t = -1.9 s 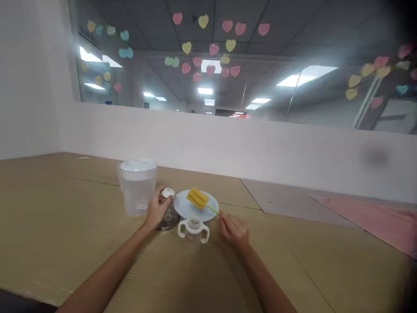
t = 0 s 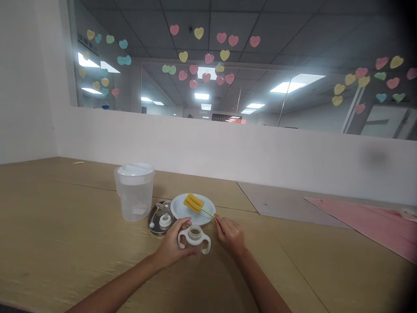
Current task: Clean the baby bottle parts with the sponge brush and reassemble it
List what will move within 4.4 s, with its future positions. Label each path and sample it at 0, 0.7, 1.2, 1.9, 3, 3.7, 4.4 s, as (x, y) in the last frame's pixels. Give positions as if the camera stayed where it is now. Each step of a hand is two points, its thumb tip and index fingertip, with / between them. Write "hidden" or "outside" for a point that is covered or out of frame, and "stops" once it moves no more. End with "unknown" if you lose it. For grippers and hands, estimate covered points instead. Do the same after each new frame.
yellow sponge brush with green handle: (199, 207) (205, 201) (191, 216) (199, 210) (221, 212) stops
clear baby bottle with white handles: (194, 239) (183, 225) (163, 209) (175, 197) (197, 241) stops
left hand: (197, 249)/(192, 219) (191, 234)/(184, 217) (162, 211)/(166, 198) (169, 200)/(181, 192) (200, 259)/(200, 230) (169, 213)/(169, 207) (169, 219)/(164, 218)
right hand: (217, 219)/(214, 214) (222, 216)/(218, 210) (209, 228)/(203, 222) (216, 220)/(214, 216) (228, 224)/(227, 228) (210, 219)/(209, 213) (207, 224)/(204, 222)

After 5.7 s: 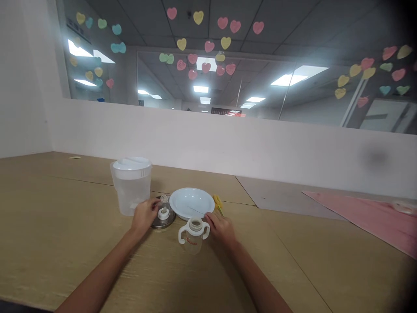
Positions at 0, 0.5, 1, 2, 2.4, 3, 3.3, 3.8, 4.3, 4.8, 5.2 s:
clear silicone nipple with straw: (160, 202) (178, 196) (185, 206) (187, 207) (185, 207) (186, 208) (187, 209) (188, 211) (190, 213) stops
thin wire straw brush: (197, 210) (197, 209) (199, 210) (205, 198) (194, 230) (195, 220) (196, 220) (196, 220) (196, 218) hidden hidden
left hand: (158, 204)/(161, 200) (178, 192)/(179, 190) (182, 204)/(186, 203) (186, 207)/(187, 212) (184, 207)/(187, 205) (185, 208)/(188, 207) (185, 208)/(189, 207) (185, 209)/(191, 207) (187, 210)/(192, 209) stops
right hand: (207, 216)/(206, 218) (210, 215)/(207, 214) (211, 213)/(208, 213) (222, 212)/(216, 207) (206, 252)/(200, 247) (208, 238)/(202, 236) (211, 235)/(204, 237) (208, 234)/(202, 236) (208, 226)/(201, 224) (202, 223)/(195, 220) (197, 223)/(190, 221)

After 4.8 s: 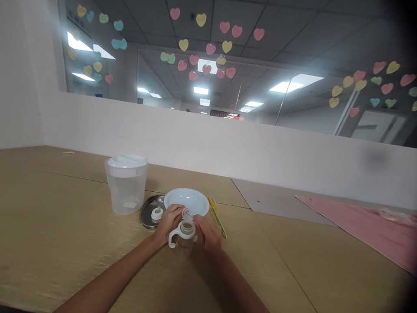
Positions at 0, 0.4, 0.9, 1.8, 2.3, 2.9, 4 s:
thin wire straw brush: hidden hidden hidden hidden (189, 224) (189, 222) (209, 207)
right hand: (197, 224)/(190, 221) (192, 223)/(185, 222) (195, 221)/(192, 217) (194, 218)/(194, 223) (196, 228)/(195, 233) (196, 232)/(194, 236) (235, 210)/(231, 213)

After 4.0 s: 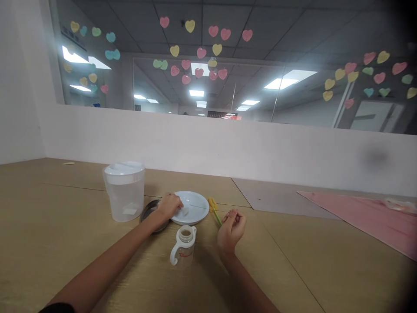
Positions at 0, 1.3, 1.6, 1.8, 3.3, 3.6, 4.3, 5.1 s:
clear baby bottle with white handles: (185, 244) (185, 244) (185, 244) (185, 244) (185, 244) (186, 243) (189, 239) (189, 236)
white bottle collar ring: (155, 218) (155, 218) (155, 218) (155, 218) (175, 205) (201, 225) (198, 223) (193, 225)
clear silicone nipple with straw: hidden (183, 205) (183, 217) (185, 222) (191, 226) hidden hidden hidden
thin wire straw brush: (205, 208) (201, 214) (200, 213) (200, 214) (191, 209) (191, 209) hidden hidden
right hand: (234, 209)/(231, 213) (216, 208)/(215, 213) (216, 208)/(215, 213) (217, 208)/(215, 213) (203, 222)/(207, 211) (195, 238)/(198, 218) (194, 228)/(198, 213) (191, 228)/(192, 219)

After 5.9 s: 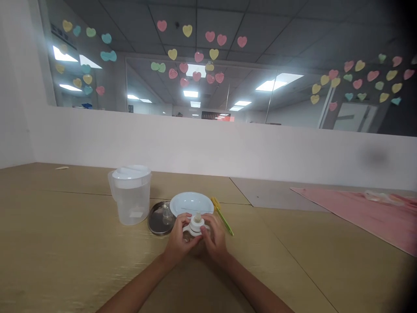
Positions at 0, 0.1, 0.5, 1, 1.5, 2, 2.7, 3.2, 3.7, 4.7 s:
clear dome bottle cap: (167, 214) (167, 214) (167, 214) (167, 214) (167, 214) (167, 214) (167, 214) (167, 214) (167, 213) (204, 244)
left hand: (199, 233)/(191, 220) (199, 232)/(190, 221) (198, 230)/(190, 215) (199, 230)/(190, 211) (199, 231)/(196, 215) (200, 232)/(195, 214) (201, 237)/(195, 211) (200, 236)/(194, 212) (173, 213)/(169, 200) (201, 255)/(202, 243)
right hand: (204, 226)/(201, 218) (205, 226)/(202, 220) (196, 237)/(193, 230) (199, 232)/(195, 223) (201, 232)/(201, 218) (199, 225)/(204, 212) (197, 225)/(202, 211) (197, 225)/(204, 211) (197, 226)/(201, 214) (198, 244)/(200, 227)

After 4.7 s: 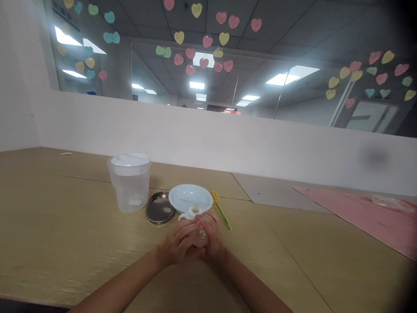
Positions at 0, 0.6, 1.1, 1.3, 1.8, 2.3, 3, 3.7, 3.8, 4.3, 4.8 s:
clear baby bottle with white handles: (190, 220) (193, 229) (191, 228) (190, 228) (192, 226) stops
white bottle collar ring: (195, 212) (200, 223) (199, 220) (199, 218) (199, 217) stops
clear dome bottle cap: (201, 237) (217, 214) (205, 214) (204, 213) (200, 211) stops
left hand: (197, 247)/(198, 235) (200, 234)/(199, 211) (200, 231)/(193, 203) (198, 230)/(192, 202) (197, 227)/(195, 205) (196, 225)/(195, 206) (195, 224)/(196, 207) (196, 224)/(196, 208) (197, 228)/(196, 208) (198, 234)/(195, 207) (198, 233)/(195, 207)
right hand: (195, 236)/(198, 219) (202, 216)/(216, 205) (195, 216)/(204, 206) (194, 217)/(201, 207) (193, 216)/(197, 208) stops

